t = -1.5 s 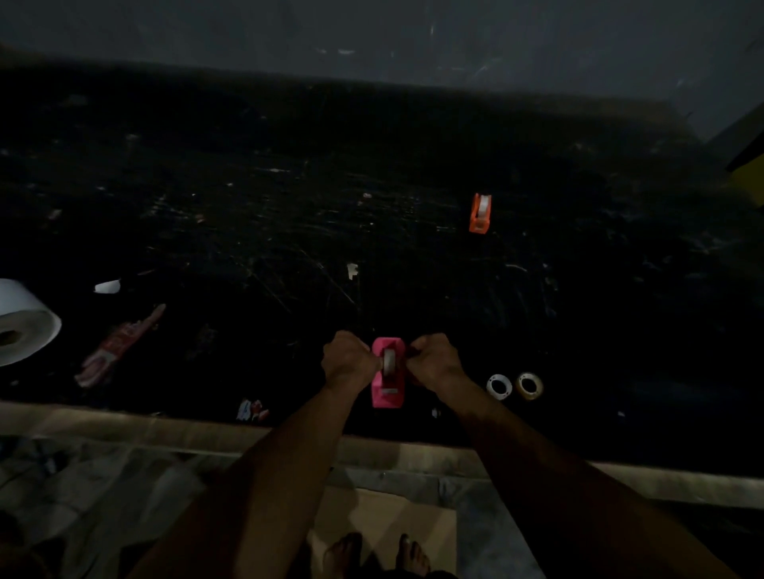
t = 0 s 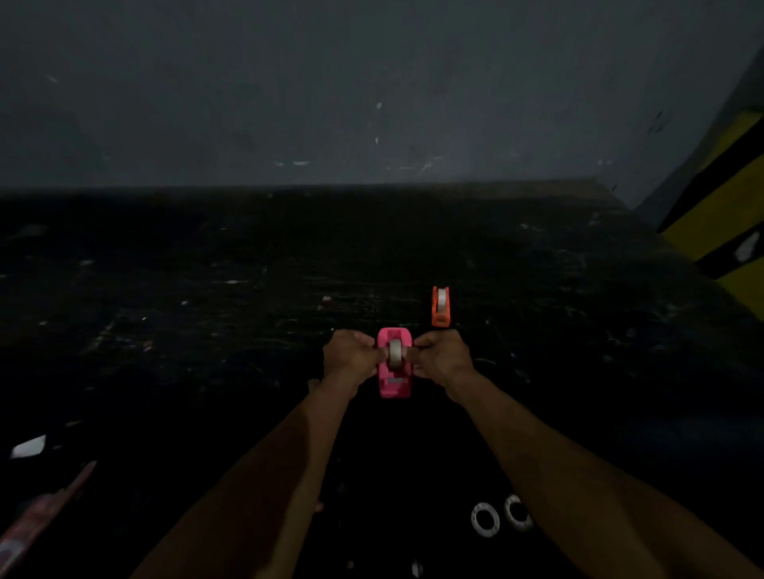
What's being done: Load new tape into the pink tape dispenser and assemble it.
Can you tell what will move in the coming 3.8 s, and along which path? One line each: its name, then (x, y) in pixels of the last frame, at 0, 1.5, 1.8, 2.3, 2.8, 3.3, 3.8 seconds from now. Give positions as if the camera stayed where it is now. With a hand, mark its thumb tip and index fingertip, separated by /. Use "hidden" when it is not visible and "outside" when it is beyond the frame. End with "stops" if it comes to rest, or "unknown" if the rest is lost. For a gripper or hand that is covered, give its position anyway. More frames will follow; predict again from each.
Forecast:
pink tape dispenser: (395, 362) (395, 306) (395, 308) stops
left hand: (390, 352)/(378, 345) (381, 299)/(382, 295) (380, 300)/(380, 297) (382, 299)/(382, 302) (395, 303)/(385, 309) stops
right hand: (401, 354)/(410, 350) (396, 298)/(395, 292) (396, 299)/(394, 288) (391, 300)/(393, 295) (396, 310)/(394, 293) (404, 344)/(408, 340) (389, 334)/(392, 324)

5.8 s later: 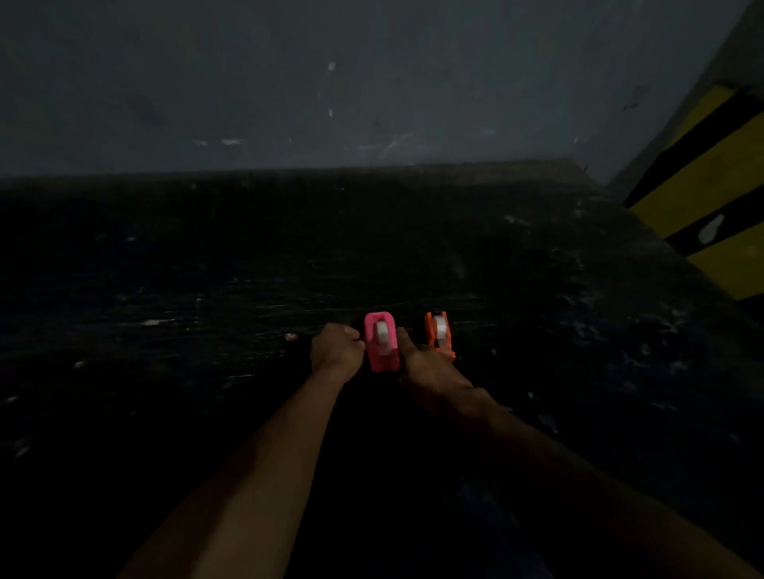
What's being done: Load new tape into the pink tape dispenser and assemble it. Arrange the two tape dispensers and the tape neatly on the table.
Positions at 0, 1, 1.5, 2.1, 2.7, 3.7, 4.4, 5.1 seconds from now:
small white tape roll: hidden outside outside outside outside (309, 382) (295, 357) (294, 355)
small tan tape roll: hidden outside outside outside outside (389, 378) (335, 354) (330, 353)
left hand: (362, 344)/(361, 335) outside outside outside outside (309, 398)/(319, 347) (298, 366)/(295, 338) (298, 365)/(295, 334)
right hand: (400, 362)/(402, 326) outside outside outside outside (384, 402)/(382, 355) (336, 365)/(336, 341) (325, 358)/(331, 346)

